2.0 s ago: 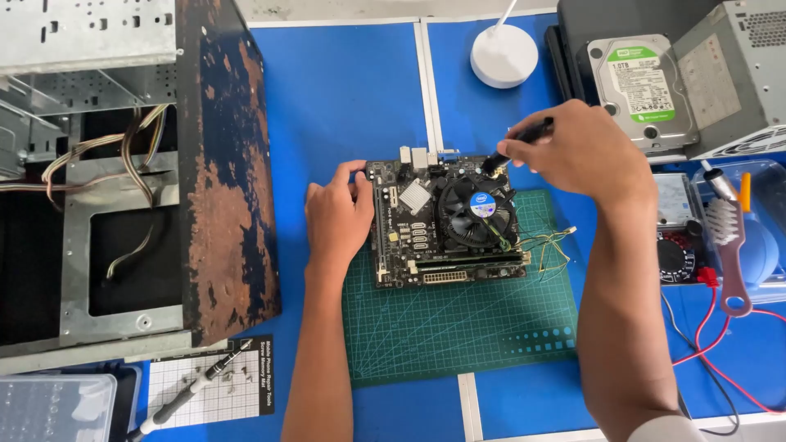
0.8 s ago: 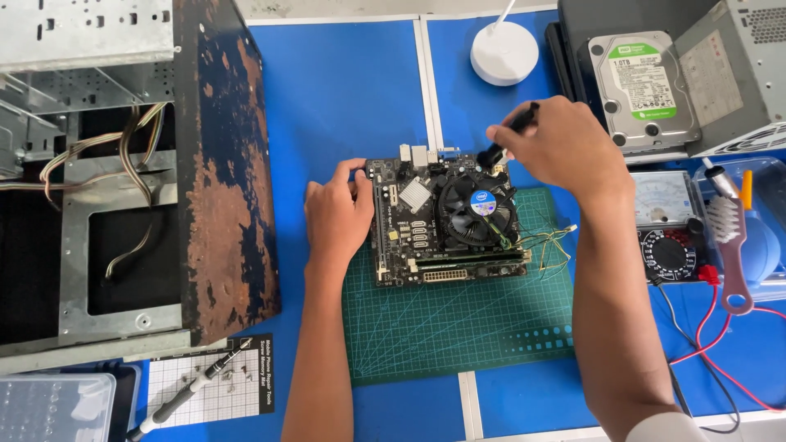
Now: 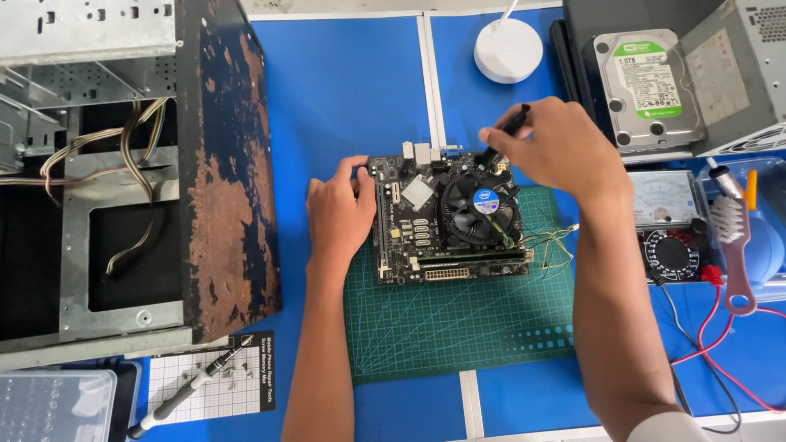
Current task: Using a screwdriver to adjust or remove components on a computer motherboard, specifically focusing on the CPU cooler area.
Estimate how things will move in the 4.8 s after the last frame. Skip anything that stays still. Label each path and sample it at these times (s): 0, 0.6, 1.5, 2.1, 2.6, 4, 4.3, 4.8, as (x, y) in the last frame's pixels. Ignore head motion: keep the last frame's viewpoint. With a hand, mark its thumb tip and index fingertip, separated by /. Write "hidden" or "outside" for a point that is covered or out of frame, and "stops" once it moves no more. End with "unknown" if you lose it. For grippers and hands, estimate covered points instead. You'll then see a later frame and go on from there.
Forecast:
black cleaning brush: (505, 134) (499, 130) (485, 137) (487, 138) (486, 138) (505, 132) (508, 134) (534, 137)
right hand: (491, 137)/(497, 141) (486, 133)/(485, 133) (472, 133)/(479, 145) (475, 141)/(476, 146) (472, 141)/(476, 146) (493, 134)/(495, 129) (491, 134)/(501, 137) (517, 140)/(540, 160)

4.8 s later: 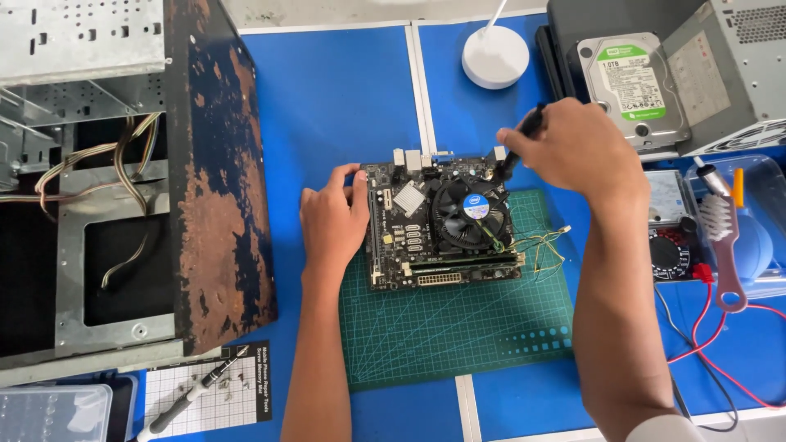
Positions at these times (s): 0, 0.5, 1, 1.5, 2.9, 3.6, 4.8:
black cleaning brush: (521, 141) (521, 159) (522, 153) (526, 161) (520, 145) (505, 142) (471, 138)
right hand: (504, 144)/(528, 164) (494, 164)/(535, 201) (497, 154)/(539, 194) (504, 162)/(541, 201) (501, 135)/(530, 174) (495, 146)/(499, 162) (459, 128)/(472, 159)

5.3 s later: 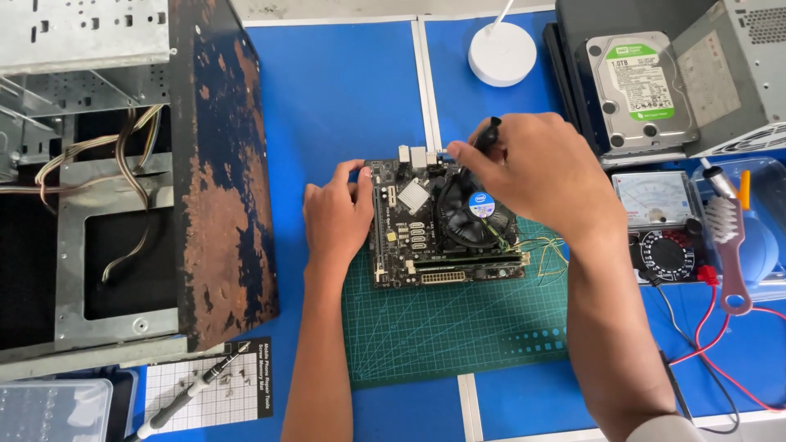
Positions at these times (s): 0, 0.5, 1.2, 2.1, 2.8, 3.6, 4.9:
black cleaning brush: (478, 147) (463, 159) (470, 148) (466, 147) (468, 147) (469, 150) (504, 135)
right hand: (458, 151)/(484, 177) (447, 165)/(448, 169) (447, 158)/(447, 171) (447, 153)/(449, 167) (445, 148)/(457, 166) (443, 154)/(453, 170) (483, 118)/(547, 161)

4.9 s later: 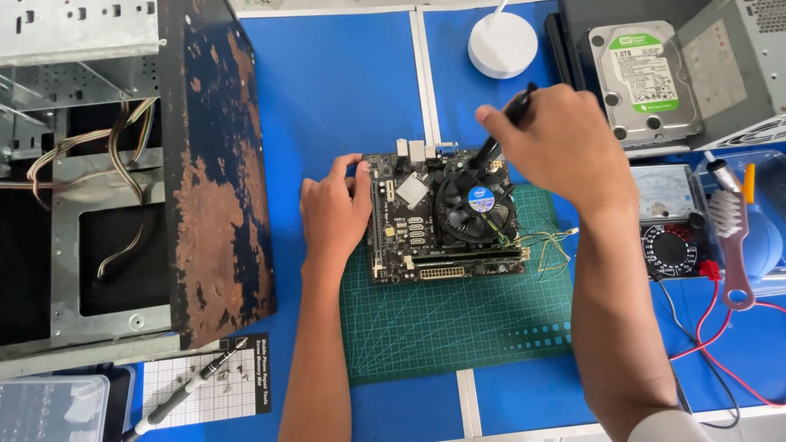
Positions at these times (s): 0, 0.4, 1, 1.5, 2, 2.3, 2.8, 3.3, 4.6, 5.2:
black cleaning brush: (504, 128) (502, 128) (511, 126) (511, 125) (513, 123) (522, 115) (510, 127) (507, 127) (525, 136) (514, 139)
right hand: (482, 110)/(547, 154) (483, 106)/(513, 170) (494, 94)/(526, 167) (488, 109)/(508, 161) (496, 97)/(505, 152) (511, 88)/(519, 145) (492, 105)/(506, 158) (488, 109)/(504, 157) (510, 115)/(555, 163) (494, 129)/(540, 167)

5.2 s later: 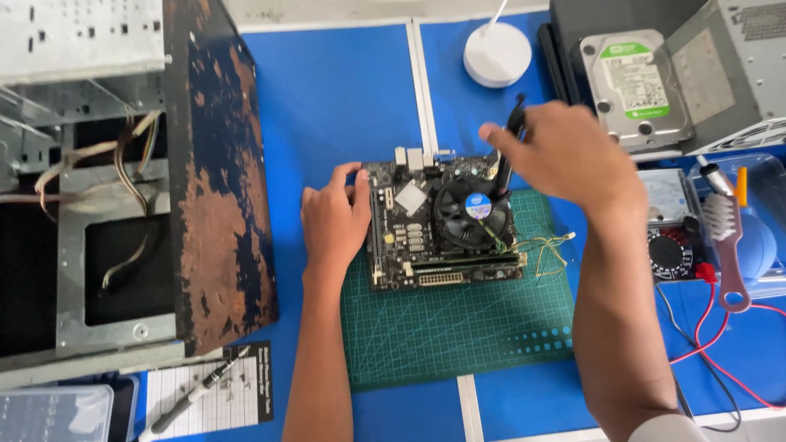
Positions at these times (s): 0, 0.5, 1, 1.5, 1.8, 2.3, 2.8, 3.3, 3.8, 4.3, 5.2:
black cleaning brush: (510, 146) (511, 140) (507, 145) (508, 145) (511, 145) (506, 131) (515, 145) (534, 161) (530, 151) (502, 165) (483, 178)
right hand: (489, 137)/(535, 173) (494, 127)/(533, 161) (489, 136)/(517, 169) (489, 140)/(515, 168) (490, 137)/(525, 170) (490, 120)/(507, 141) (499, 134)/(528, 165) (507, 144)/(573, 194) (506, 140)/(541, 194) (480, 167)/(483, 187) (467, 182)/(469, 179)

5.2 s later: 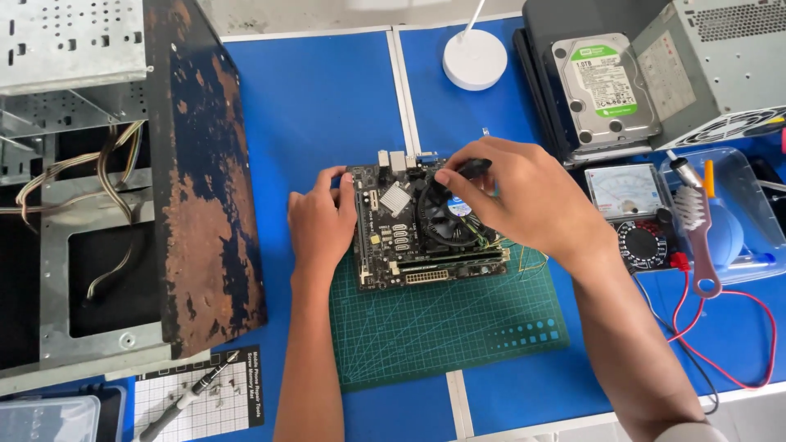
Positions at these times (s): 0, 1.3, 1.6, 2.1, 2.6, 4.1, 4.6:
black cleaning brush: (459, 176) (476, 179) (490, 168) (485, 167) (482, 166) (497, 150) (495, 152)
right hand: (444, 179)/(447, 177) (446, 190)/(461, 205) (465, 170)/(471, 186) (465, 170)/(467, 179) (462, 172)/(457, 168) (475, 153)/(483, 154) (471, 154)/(474, 164)

